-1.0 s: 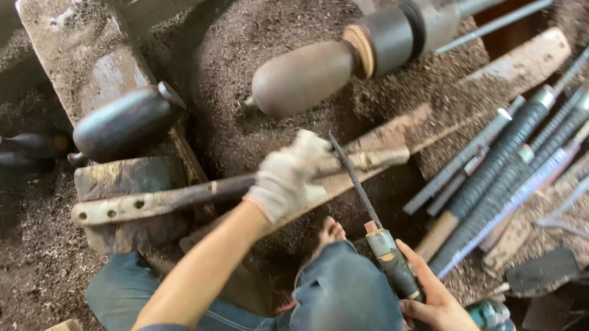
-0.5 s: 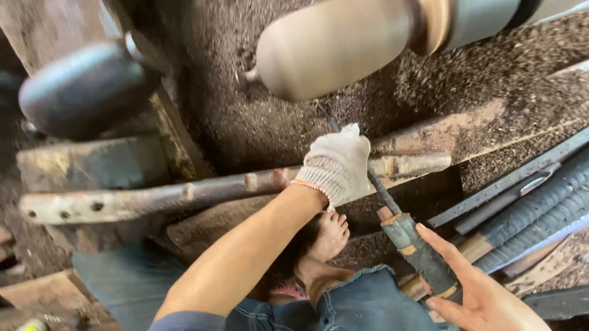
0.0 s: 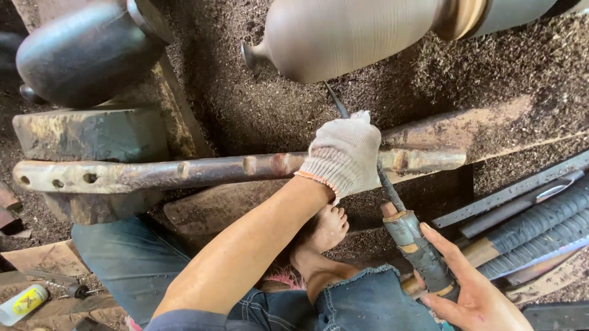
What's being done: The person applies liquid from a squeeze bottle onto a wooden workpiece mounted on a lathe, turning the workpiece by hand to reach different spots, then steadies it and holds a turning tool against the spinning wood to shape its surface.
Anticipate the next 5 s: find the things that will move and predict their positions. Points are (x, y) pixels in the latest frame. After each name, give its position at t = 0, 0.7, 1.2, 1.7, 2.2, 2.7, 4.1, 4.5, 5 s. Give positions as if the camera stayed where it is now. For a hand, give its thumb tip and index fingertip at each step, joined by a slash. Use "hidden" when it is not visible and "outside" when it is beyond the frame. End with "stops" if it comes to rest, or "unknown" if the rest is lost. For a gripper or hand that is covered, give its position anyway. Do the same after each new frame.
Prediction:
turning tool with wrapped handle: (401, 216) (389, 216) (381, 214) (387, 211) (404, 199) (410, 196) (388, 208) (393, 238) (426, 212)
long tool rest bar with holes: (235, 169) (235, 169) (235, 169) (235, 169) (235, 169) (235, 169) (235, 169) (226, 159) (248, 161)
left hand: (370, 173)/(356, 152) (371, 181)/(362, 155) (368, 181)/(364, 149) (370, 176)/(363, 145) (371, 165)/(358, 138) (374, 164)/(365, 140) (379, 175)/(383, 147) (306, 186)/(267, 151) (365, 151)/(394, 118)
right hand: (422, 295)/(422, 228) (394, 300)/(407, 237) (377, 304)/(396, 243) (390, 297)/(406, 238) (430, 291)/(435, 227) (445, 290)/(450, 227) (374, 293)/(398, 239) (396, 321)/(413, 261) (443, 306)/(455, 242)

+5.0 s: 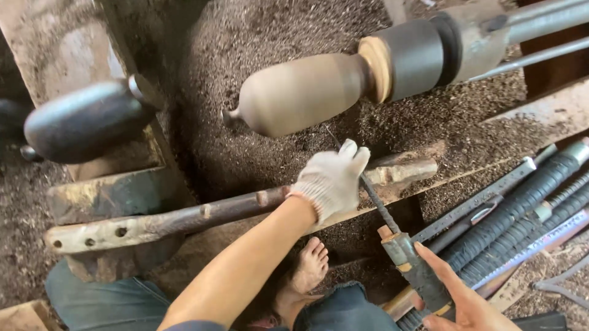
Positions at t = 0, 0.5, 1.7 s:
turning tool with wrapped handle: (394, 232) (389, 217) (377, 231)
left hand: (341, 187)/(358, 160) (353, 187)/(339, 173) (357, 194)/(350, 173)
right hand: (422, 314)/(419, 256) (435, 307)/(420, 251) (385, 319)/(393, 263)

